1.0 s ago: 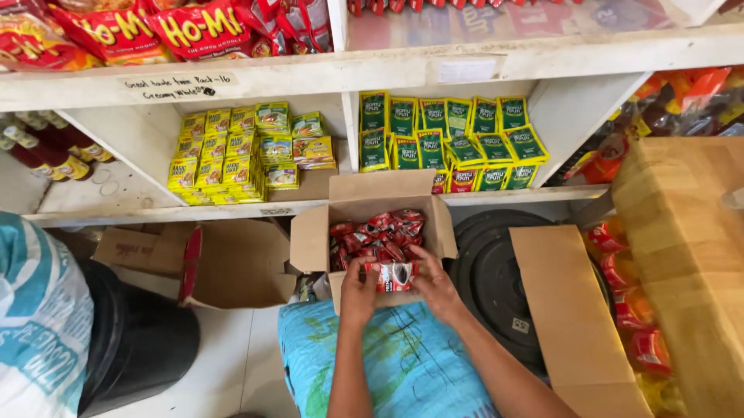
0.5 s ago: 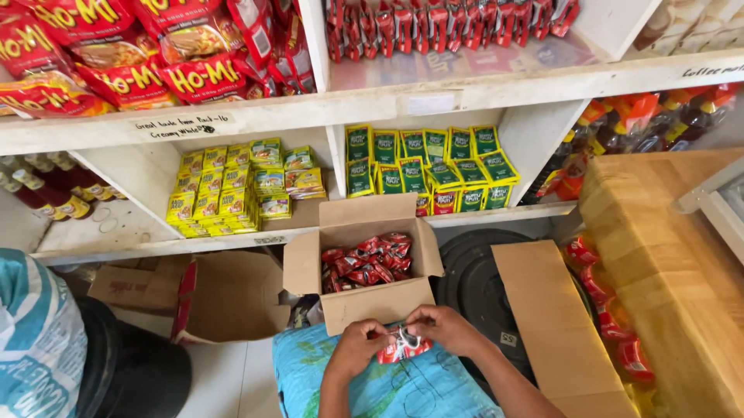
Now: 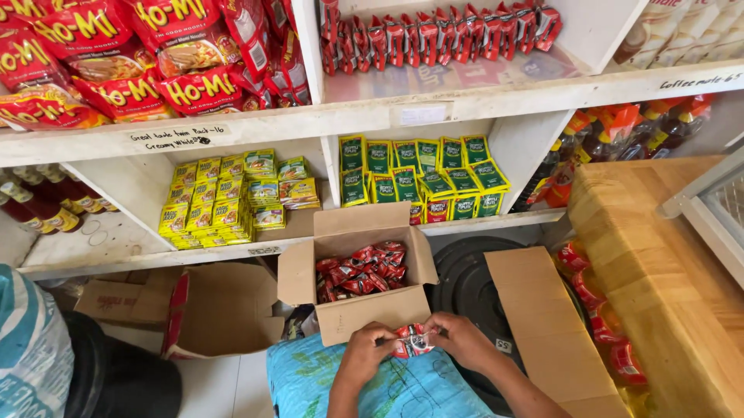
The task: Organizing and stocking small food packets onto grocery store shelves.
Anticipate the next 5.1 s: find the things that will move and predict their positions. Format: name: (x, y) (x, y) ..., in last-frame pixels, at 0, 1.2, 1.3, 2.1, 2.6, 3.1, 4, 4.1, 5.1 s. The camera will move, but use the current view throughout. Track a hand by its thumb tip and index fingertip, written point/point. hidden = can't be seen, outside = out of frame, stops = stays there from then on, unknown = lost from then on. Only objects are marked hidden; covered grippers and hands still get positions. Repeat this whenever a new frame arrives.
small red coffee sachet: (412, 340) (402, 296) (399, 305) (408, 344) (415, 344) (414, 349) (410, 325) (404, 312) (387, 321)
left hand: (399, 346)/(396, 344) (395, 316)/(388, 297) (393, 322)/(390, 300) (391, 347)/(390, 344) (405, 344)/(402, 339) (406, 347)/(401, 346) (389, 324)/(389, 326) (383, 317)/(383, 316) (362, 306)/(369, 317)
right hand: (429, 342)/(428, 338) (418, 329)/(416, 318) (424, 322)/(424, 295) (423, 332)/(428, 332) (430, 340)/(434, 335) (429, 339)/(430, 340) (428, 309)/(432, 312) (417, 287)/(415, 290) (409, 321)/(410, 321)

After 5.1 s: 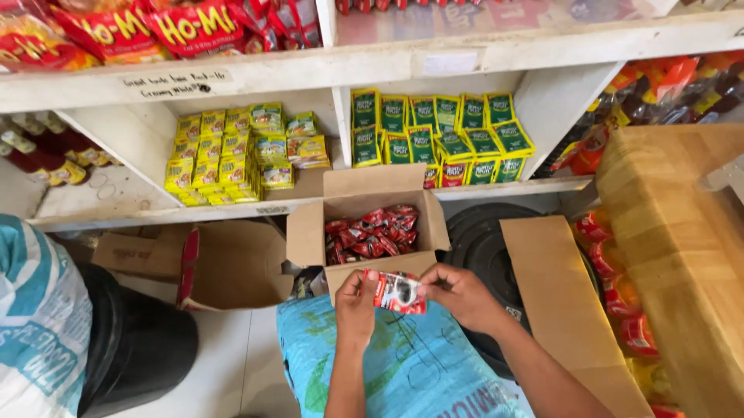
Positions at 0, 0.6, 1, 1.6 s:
small red coffee sachet: (399, 294) (408, 286) (426, 152) outside
left hand: (373, 277)/(380, 288) (370, 264)/(381, 261) (422, 181)/(416, 150) outside
right hand: (423, 295)/(423, 295) (430, 285)/(438, 288) (435, 193)/(445, 190) outside

